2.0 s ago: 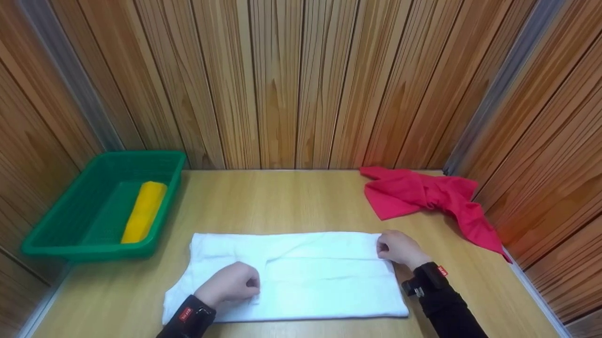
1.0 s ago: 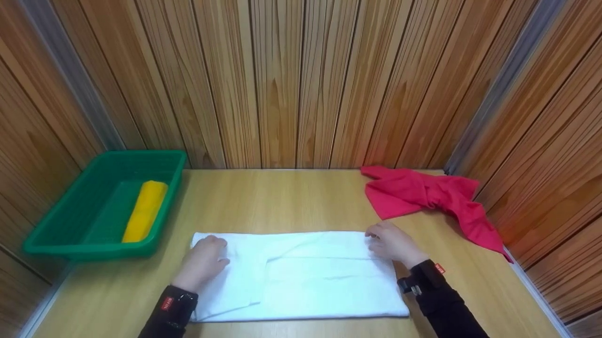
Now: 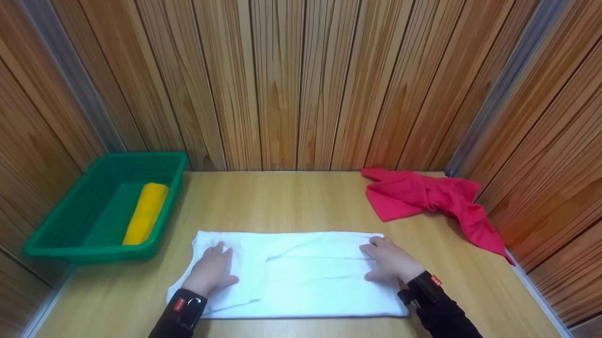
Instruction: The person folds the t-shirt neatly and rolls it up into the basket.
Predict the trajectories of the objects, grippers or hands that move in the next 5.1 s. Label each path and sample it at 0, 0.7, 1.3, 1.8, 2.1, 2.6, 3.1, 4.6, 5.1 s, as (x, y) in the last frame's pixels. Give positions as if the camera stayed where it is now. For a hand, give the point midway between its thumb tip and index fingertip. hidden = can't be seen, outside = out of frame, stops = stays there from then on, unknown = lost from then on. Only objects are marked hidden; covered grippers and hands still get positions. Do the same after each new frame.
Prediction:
white t-shirt: (290, 274) (289, 246) (288, 242) (285, 242) (286, 241) (287, 235) (291, 230) stops
left hand: (238, 264) (242, 238) (242, 232) (269, 259) (276, 265) (273, 253) (270, 236) (298, 253) (306, 267)
right hand: (367, 262) (361, 237) (361, 232) (353, 232) (347, 238) (349, 239) (350, 243) (331, 223) (327, 219)

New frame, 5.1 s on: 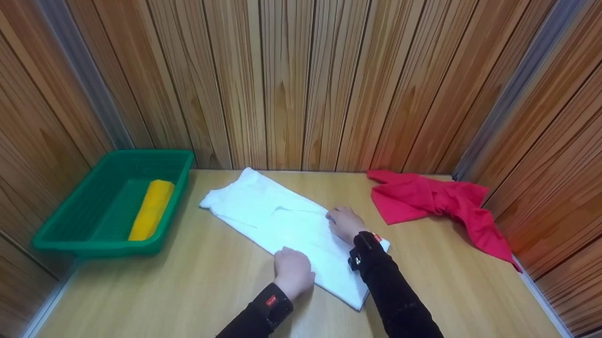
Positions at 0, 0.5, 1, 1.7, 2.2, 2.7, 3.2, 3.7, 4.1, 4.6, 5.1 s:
left hand: (309, 268) (300, 251) (292, 235) (291, 231) (295, 238) (305, 259) (305, 253) stops
right hand: (332, 220) (336, 222) (339, 234) (334, 243) (330, 227) (320, 227) (327, 232) (330, 236) (329, 231) (329, 224) (329, 224)

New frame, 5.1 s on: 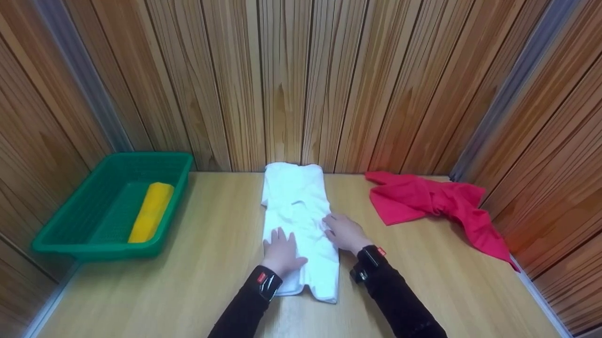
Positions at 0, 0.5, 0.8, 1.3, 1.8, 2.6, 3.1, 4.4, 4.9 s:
left hand: (304, 246) (301, 251) (289, 264) (268, 288) (264, 298) (258, 298) (261, 303) (265, 265) (263, 264)
right hand: (328, 225) (326, 237) (331, 254) (338, 281) (340, 299) (344, 299) (346, 294) (347, 262) (349, 261)

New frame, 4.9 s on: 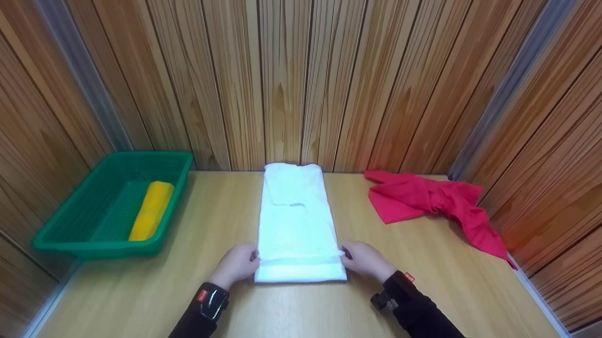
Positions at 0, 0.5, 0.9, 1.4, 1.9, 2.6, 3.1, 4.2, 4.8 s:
left hand: (263, 262) (261, 264) (263, 265) (262, 264) (260, 260) (274, 281) (266, 279) (268, 293) (273, 275)
right hand: (348, 259) (348, 261) (347, 254) (325, 271) (325, 279) (325, 277) (326, 277) (330, 289) (328, 272)

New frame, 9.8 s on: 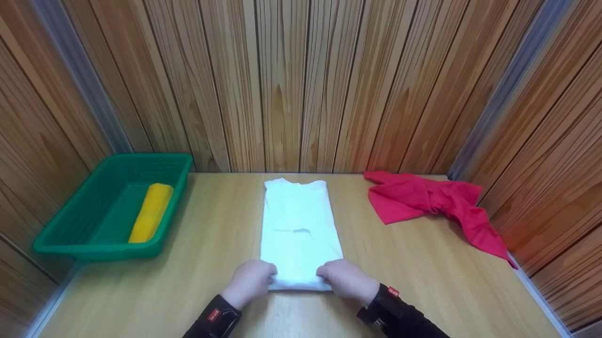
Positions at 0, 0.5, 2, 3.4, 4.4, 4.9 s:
left hand: (277, 282) (276, 274) (273, 271) (272, 279) (274, 265) (274, 263)
right hand: (328, 281) (328, 272) (326, 280) (325, 275) (327, 262) (326, 257)

